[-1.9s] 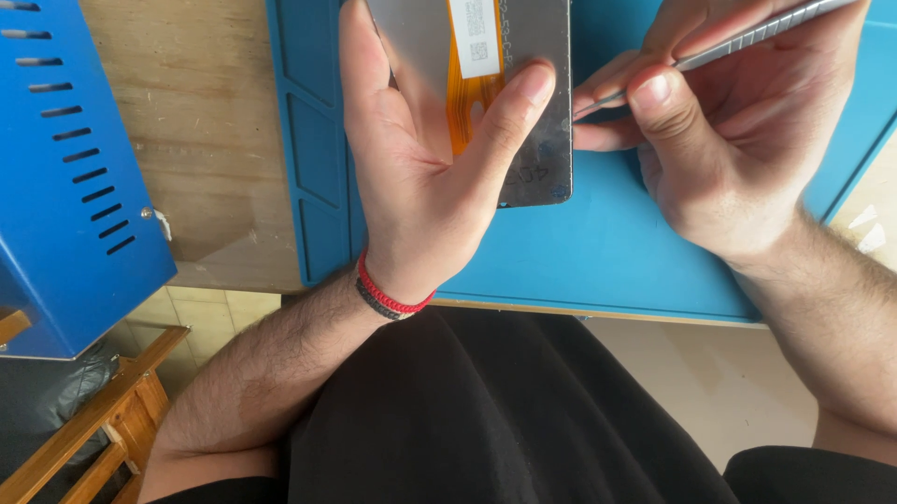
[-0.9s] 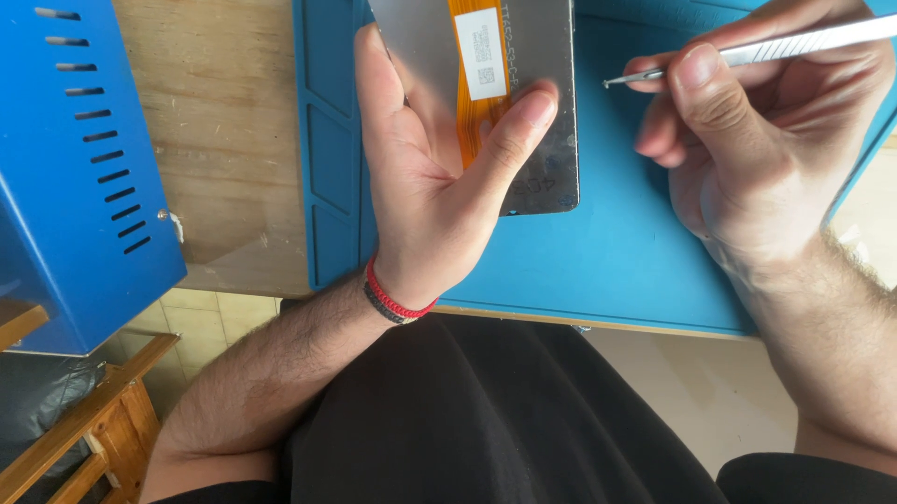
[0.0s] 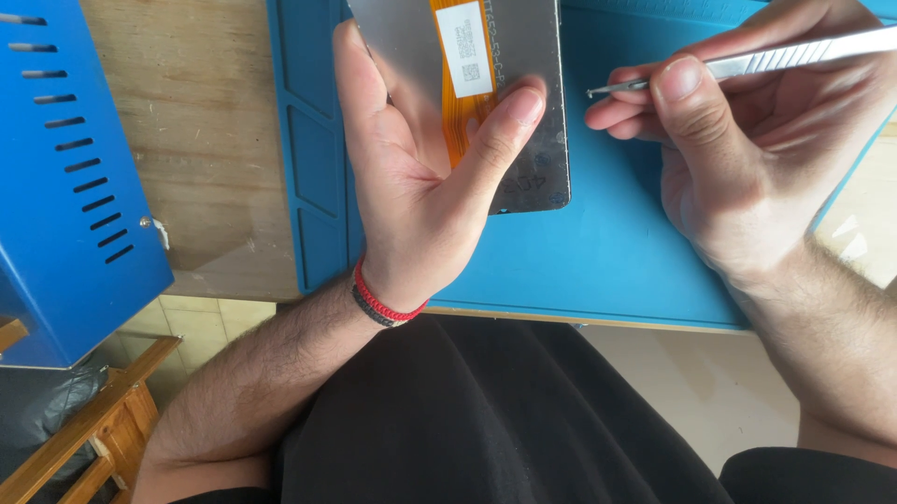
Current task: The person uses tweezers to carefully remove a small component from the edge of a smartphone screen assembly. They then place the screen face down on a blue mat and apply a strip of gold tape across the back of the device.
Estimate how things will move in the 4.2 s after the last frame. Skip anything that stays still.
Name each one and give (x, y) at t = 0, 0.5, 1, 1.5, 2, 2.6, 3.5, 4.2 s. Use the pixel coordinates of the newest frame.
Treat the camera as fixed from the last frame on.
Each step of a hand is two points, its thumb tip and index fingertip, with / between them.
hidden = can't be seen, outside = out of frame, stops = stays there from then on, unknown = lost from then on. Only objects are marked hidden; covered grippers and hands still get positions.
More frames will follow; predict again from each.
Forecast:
cracked phone screen assembly: (457, 56) (457, 56) (456, 55) (457, 57) (467, 60) (464, 63) (458, 74) (481, 81)
metal scalpel: (771, 60) (765, 71) (762, 75) (756, 75) (736, 69) (732, 84) (710, 91) (692, 88)
left hand: (535, 97)/(420, 81) (535, 95)/(419, 83) (535, 97)/(418, 84) (534, 96)/(415, 84) (538, 97)/(427, 72) (535, 91)/(429, 26) (523, 87)/(427, 61) (537, 100)/(445, 65)
right hand: (669, 51)/(647, 89) (658, 72)/(647, 91) (656, 79)/(634, 108) (650, 84)/(651, 103) (632, 77)/(628, 96) (629, 93)/(640, 99) (617, 107)/(622, 124) (619, 112)/(614, 125)

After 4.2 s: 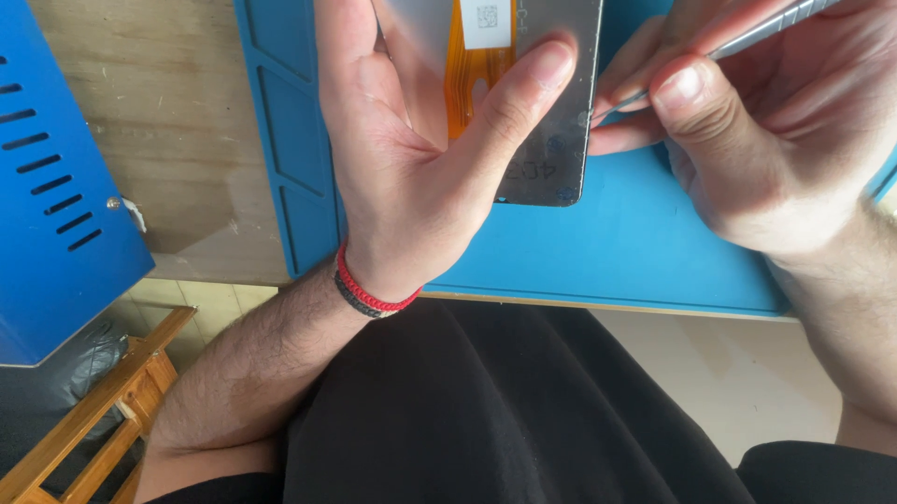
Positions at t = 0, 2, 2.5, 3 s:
cracked phone screen assembly: (486, 28) hidden (519, 59) (515, 60)
metal scalpel: (757, 34) (711, 43) (693, 55) (677, 61)
right hand: (659, 67)/(649, 84) (660, 76)/(651, 63) (629, 93)/(647, 79) (607, 107)/(625, 90)

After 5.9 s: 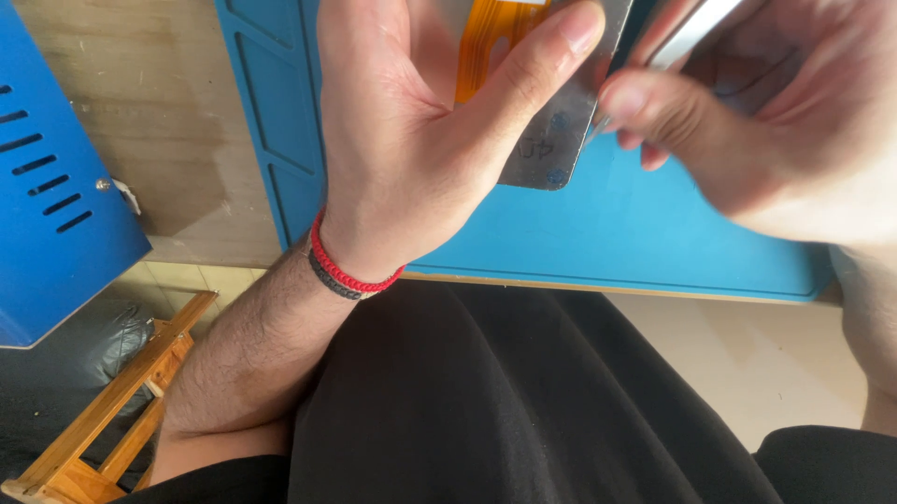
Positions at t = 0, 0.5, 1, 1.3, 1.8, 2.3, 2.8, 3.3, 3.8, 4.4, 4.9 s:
cracked phone screen assembly: hidden (523, 18) (534, 19) (526, 14) (523, 15) outside outside outside stops
metal scalpel: (701, 22) (675, 10) (665, 30) (706, 11) (673, 23) (704, 33) outside hidden hidden outside outside
right hand: (602, 97)/(644, 95) outside/(687, 12) outside/(661, 30) outside/(658, 26) outside/(668, 32) (614, 117)/(623, 114) outside outside outside outside/(834, 101) outside/(825, 56)

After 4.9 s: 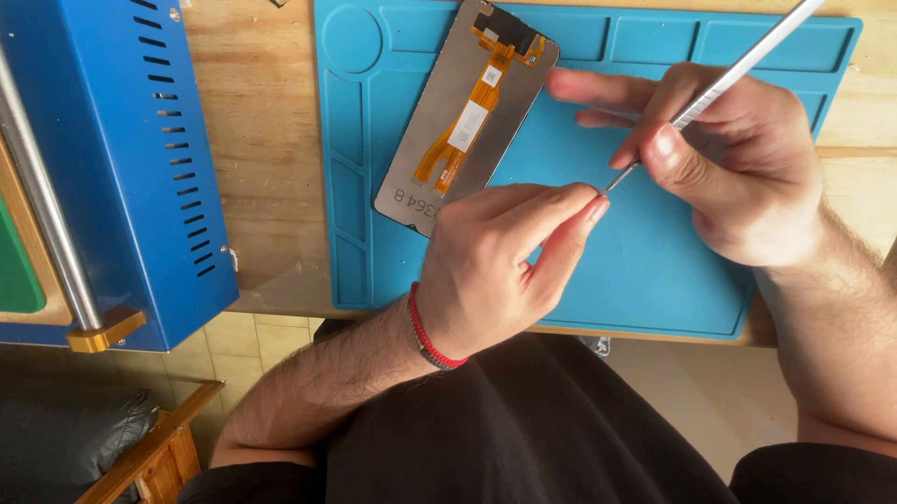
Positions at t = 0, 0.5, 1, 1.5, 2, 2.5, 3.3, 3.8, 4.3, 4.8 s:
cracked phone screen assembly: (467, 119) (467, 119) (467, 119) (457, 127) (474, 125) (485, 233) (487, 298) (511, 242) (507, 250) (474, 241)
metal scalpel: (711, 95) (771, 101) (767, 78) (667, 14) outside stops
left hand: (601, 210)/(593, 204) (584, 201)/(552, 199) (566, 220)/(575, 160) (473, 205)/(403, 123) (486, 210)/(404, 136) (447, 242)/(412, 238) (430, 291)/(421, 306) (449, 332)/(432, 260) (452, 278)/(430, 178) (428, 267)/(410, 185)
right hand: (651, 138)/(635, 169) (721, 144)/(710, 177) (710, 115)/(693, 132) outside/(744, 0) (694, 11)/outside (628, 182)/(642, 164) (645, 266)/(568, 232) (637, 199)/(650, 184) (595, 287)/(634, 252) (616, 270)/(625, 263)

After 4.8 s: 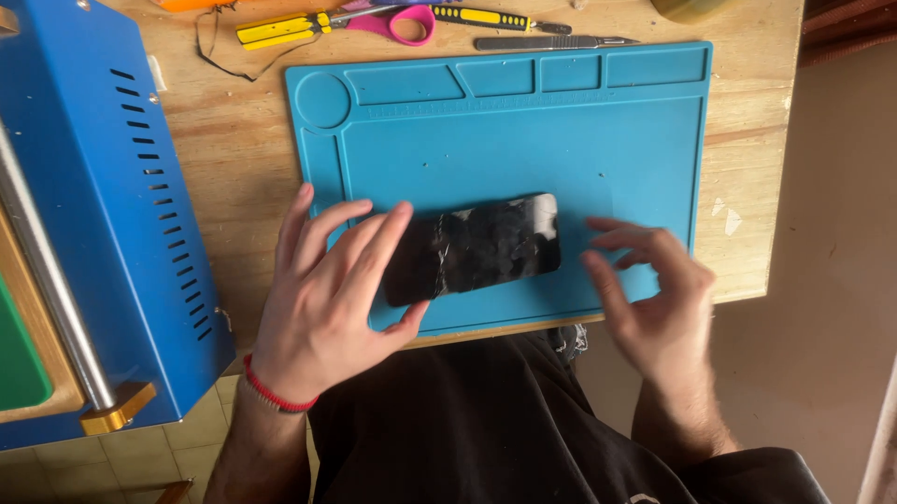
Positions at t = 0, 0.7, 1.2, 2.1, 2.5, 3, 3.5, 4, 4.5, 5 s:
cracked phone screen assembly: (471, 249) (534, 200) (527, 215) (493, 250) (479, 248) stops
roll of gold tape: (692, 4) (692, 4) (692, 4) (692, 4) outside hidden hidden hidden hidden hidden
left hand: (426, 286)/(404, 213) (423, 216)/(429, 201) (435, 233)/(430, 217) (479, 322)/(467, 254) (451, 317)/(441, 250) (524, 387)/(458, 228) (467, 394)/(427, 248) (467, 369)/(429, 258) (460, 384)/(466, 329) (464, 396)/(468, 340)
right hand: (586, 258)/(592, 250) (607, 188)/(595, 183) (580, 200)/(589, 200) (573, 315)/(561, 244) (731, 25)/(749, 3) (534, 351)/(539, 316) (479, 358)/(483, 347) (488, 356)/(488, 336) (529, 373)/(525, 364) (535, 384)/(528, 372)

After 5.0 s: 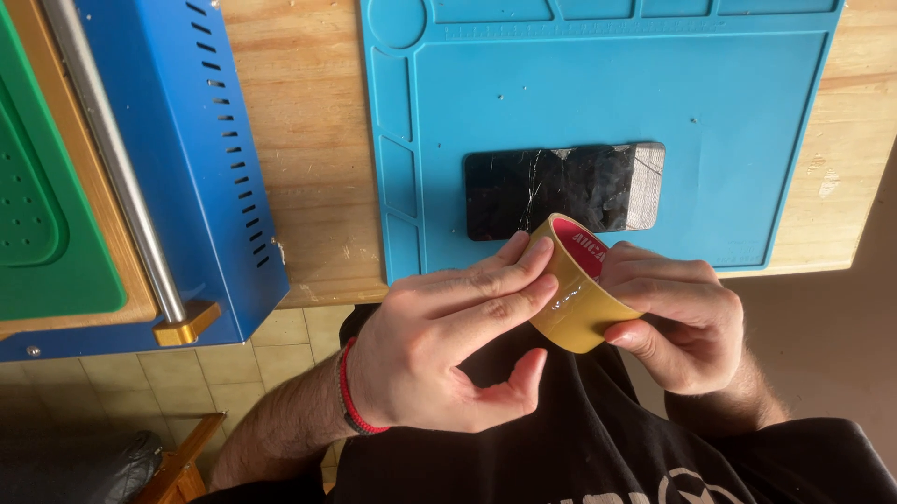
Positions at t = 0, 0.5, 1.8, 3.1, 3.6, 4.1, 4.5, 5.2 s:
roll of gold tape: (579, 283) (575, 279) (548, 266) (504, 333) (485, 342) (468, 351) (442, 360) (427, 337)
left hand: (537, 341)/(552, 281) (530, 313)/(542, 281) (561, 325)/(535, 221) (507, 459)/(495, 332) (537, 439)/(496, 323) (514, 419)/(482, 303) (455, 439)/(470, 293) (457, 146)/(521, 165)
right hand: (615, 334)/(599, 324) (604, 336)/(585, 319) (586, 368)/(535, 312) (543, 338)/(524, 354) (553, 331)/(530, 334) (547, 314)/(494, 306) (552, 304)/(527, 254) (531, 285)/(508, 288)

